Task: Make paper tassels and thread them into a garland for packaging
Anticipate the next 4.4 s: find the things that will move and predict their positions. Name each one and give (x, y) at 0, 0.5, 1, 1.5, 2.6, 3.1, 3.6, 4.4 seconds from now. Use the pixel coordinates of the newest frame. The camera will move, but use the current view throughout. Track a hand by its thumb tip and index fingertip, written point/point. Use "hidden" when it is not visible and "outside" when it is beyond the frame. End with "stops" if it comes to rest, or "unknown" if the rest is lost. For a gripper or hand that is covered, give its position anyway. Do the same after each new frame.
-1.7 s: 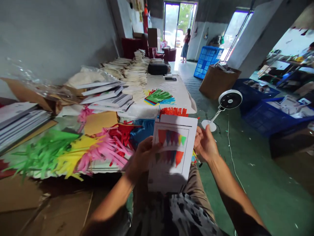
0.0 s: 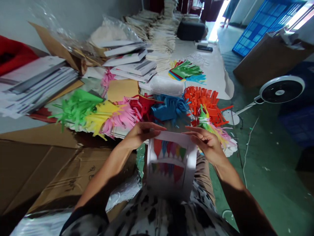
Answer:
flat white printed tassel packaging box: (171, 164) (162, 163) (162, 160) (163, 160) (160, 163) (159, 161) (149, 149) (151, 138)
left hand: (161, 132)/(163, 130) (168, 129)/(169, 130) (165, 124)/(167, 124) (166, 120)/(165, 122) (164, 132)/(164, 126) (146, 152)/(147, 151) (131, 155)/(135, 149) (135, 140)/(138, 135)
right hand: (190, 135)/(185, 128) (177, 130)/(174, 128) (177, 126)/(172, 123) (175, 120)/(171, 121) (175, 128)/(172, 128) (168, 129)/(166, 126) (175, 126)/(170, 113) (161, 127)/(167, 120)

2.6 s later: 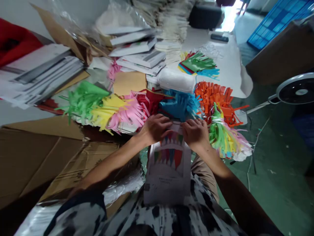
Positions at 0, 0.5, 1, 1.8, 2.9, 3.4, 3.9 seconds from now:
flat white printed tassel packaging box: (168, 163) (167, 161) (159, 150) (161, 138) (156, 126) (159, 132) (164, 131)
left hand: (174, 131)/(173, 124) (155, 151)/(154, 150) (139, 155)/(143, 148) (144, 139)/(147, 134) (93, 139)/(91, 122) (98, 134)/(98, 127) (101, 138)/(100, 124)
right hand: (185, 127)/(181, 127) (177, 128)/(175, 124) (190, 128)/(187, 113) (174, 127)/(180, 120) unknown

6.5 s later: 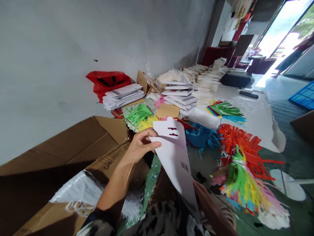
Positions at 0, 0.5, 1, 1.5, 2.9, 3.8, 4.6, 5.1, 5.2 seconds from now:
flat white printed tassel packaging box: (176, 163) (186, 176) (192, 181) (190, 185) (186, 181) (184, 177) (186, 178) (185, 172) (185, 171)
left hand: (162, 144)/(154, 142) (174, 157)/(166, 155) (177, 167)/(171, 147) (174, 172)/(174, 164) (170, 169)/(171, 173) (167, 166)/(162, 165) (171, 164)/(168, 157) (170, 162)/(167, 154) (170, 161)/(167, 154)

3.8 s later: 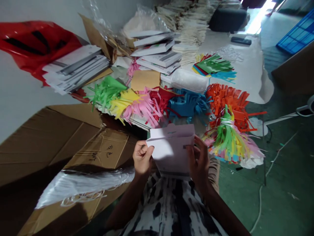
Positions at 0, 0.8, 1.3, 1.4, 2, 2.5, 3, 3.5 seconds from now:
flat white printed tassel packaging box: (172, 151) (174, 151) (172, 146) (172, 145) (177, 144) (180, 148) (180, 152) (180, 154)
left hand: (153, 145)/(147, 145) (156, 142)/(154, 135) (154, 140)/(151, 132) (155, 140)/(151, 132) (161, 142)/(155, 135) (162, 144)/(157, 138) (160, 145)/(157, 142) (160, 144)/(158, 146)
right hand: (189, 148)/(193, 137) (189, 147)/(198, 136) (186, 149)/(194, 138) (187, 150)/(190, 142) (193, 148)/(201, 133) (197, 144)/(201, 136) (200, 147)/(201, 141) (200, 148)/(200, 145)

